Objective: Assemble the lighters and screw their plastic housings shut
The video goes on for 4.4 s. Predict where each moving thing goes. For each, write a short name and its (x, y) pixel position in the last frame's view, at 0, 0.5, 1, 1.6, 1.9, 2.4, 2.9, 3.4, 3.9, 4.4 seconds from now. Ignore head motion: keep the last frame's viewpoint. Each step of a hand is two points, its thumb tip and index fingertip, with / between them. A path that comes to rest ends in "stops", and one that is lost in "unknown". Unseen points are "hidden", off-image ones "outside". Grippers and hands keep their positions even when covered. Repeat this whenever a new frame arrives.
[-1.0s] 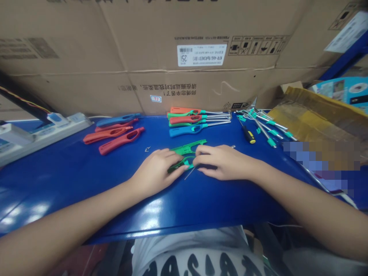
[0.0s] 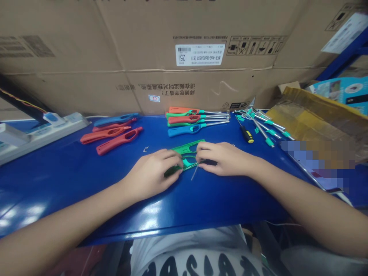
green lighter body with metal nozzle: (185, 165) (186, 163) (190, 162) (192, 162) (192, 162) (192, 161) (192, 162) (188, 162) stops
small silvery gas cartridge: hidden hidden hidden hidden hidden hidden (259, 112) (199, 134) (175, 144) (180, 154)
left hand: (180, 170)/(183, 169) (179, 171)/(184, 169) (178, 170)/(189, 168) (178, 170)/(192, 168) (178, 170)/(191, 168) (177, 170)/(191, 168) (178, 170)/(191, 168) (189, 162)/(192, 150) (186, 146)/(184, 153) (190, 159)/(186, 161)
right hand: (201, 165)/(200, 164) (205, 157)/(203, 155) (245, 123)/(245, 116) (252, 123)/(253, 117) (252, 119)/(252, 119) (259, 121)/(259, 117) (257, 114)/(258, 116) (203, 139)/(203, 139) (198, 170)/(193, 165) (200, 161)/(199, 162)

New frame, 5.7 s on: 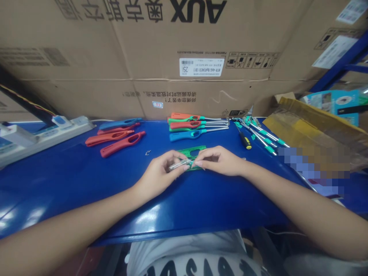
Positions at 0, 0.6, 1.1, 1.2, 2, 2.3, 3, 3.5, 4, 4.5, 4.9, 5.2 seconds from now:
right hand: (196, 165)/(195, 169) (195, 164)/(194, 167) (195, 163)/(192, 165) (195, 164)/(192, 166) (196, 165)/(194, 169) (196, 165)/(194, 169) (195, 165)/(194, 170) (194, 165)/(193, 171) (195, 161)/(196, 163) (194, 161)/(195, 164) (195, 160)/(197, 162) (194, 159)/(196, 161)

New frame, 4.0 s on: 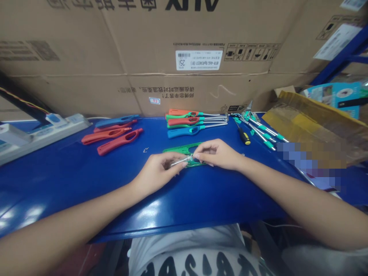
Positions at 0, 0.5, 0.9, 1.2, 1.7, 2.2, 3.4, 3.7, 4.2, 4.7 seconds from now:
left hand: (187, 164)/(189, 160) (188, 164)/(192, 160) (188, 163)/(189, 158) (188, 164)/(191, 159) (189, 164)/(193, 159) (189, 166)/(190, 159) (185, 163)/(188, 158) (180, 166)/(182, 164) (180, 168)/(181, 167) (176, 168)/(179, 167)

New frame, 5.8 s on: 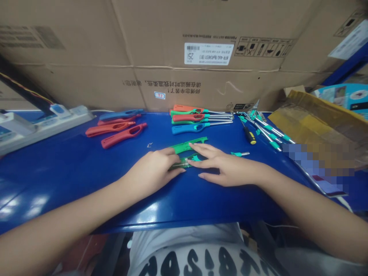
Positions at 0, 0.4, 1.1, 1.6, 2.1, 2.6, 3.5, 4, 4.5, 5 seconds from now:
left hand: (181, 168)/(181, 167) (180, 167)/(181, 166) (186, 169)/(187, 165) (187, 172)/(195, 165) (186, 166)/(192, 163) (186, 167)/(190, 165) (184, 166)/(189, 165) (184, 166)/(189, 166) (182, 164)/(182, 163) (181, 163)/(182, 164)
right hand: (202, 177)/(186, 165) (202, 165)/(190, 158) (201, 159)/(196, 157) (208, 155)/(200, 157) (207, 152)/(207, 151) (207, 152)/(207, 151) (207, 152)/(206, 151) (206, 152)/(206, 152) (198, 179)/(186, 162) (197, 181)/(185, 163)

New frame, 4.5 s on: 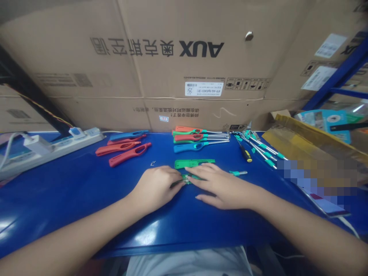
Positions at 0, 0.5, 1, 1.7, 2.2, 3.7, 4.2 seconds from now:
green plastic housing half: (193, 163) (193, 163) (193, 163) (193, 163) (193, 163) (191, 163) (196, 155)
left hand: (183, 182)/(183, 181) (182, 181)/(183, 181) (183, 182)/(182, 181) (183, 182)/(183, 181) (184, 182)/(182, 181) (184, 182)/(182, 180) (186, 177)/(189, 164)
right hand: (198, 197)/(187, 180) (198, 200)/(186, 181) (198, 194)/(186, 179) (198, 196)/(187, 181) (198, 196)/(187, 180) (209, 166)/(201, 166) (208, 156)/(209, 157)

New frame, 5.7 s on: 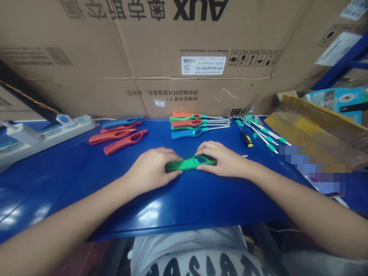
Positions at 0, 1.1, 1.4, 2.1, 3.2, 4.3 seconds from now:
green lighter body with metal nozzle: (190, 166) (192, 157) (191, 166) (191, 169) (192, 164) (187, 160)
green plastic housing half: (190, 163) (192, 154) (191, 162) (191, 166) (192, 161) (187, 158)
left hand: (180, 171)/(184, 165) (183, 163)/(186, 155) (188, 171)/(188, 159) (190, 175)/(185, 169) (185, 168)/(184, 164) (185, 167)/(180, 171)
right hand: (198, 169)/(195, 159) (201, 157)/(204, 154) (201, 160)/(203, 163) (201, 170)/(199, 167) (203, 161)/(208, 161) (207, 158)/(203, 156)

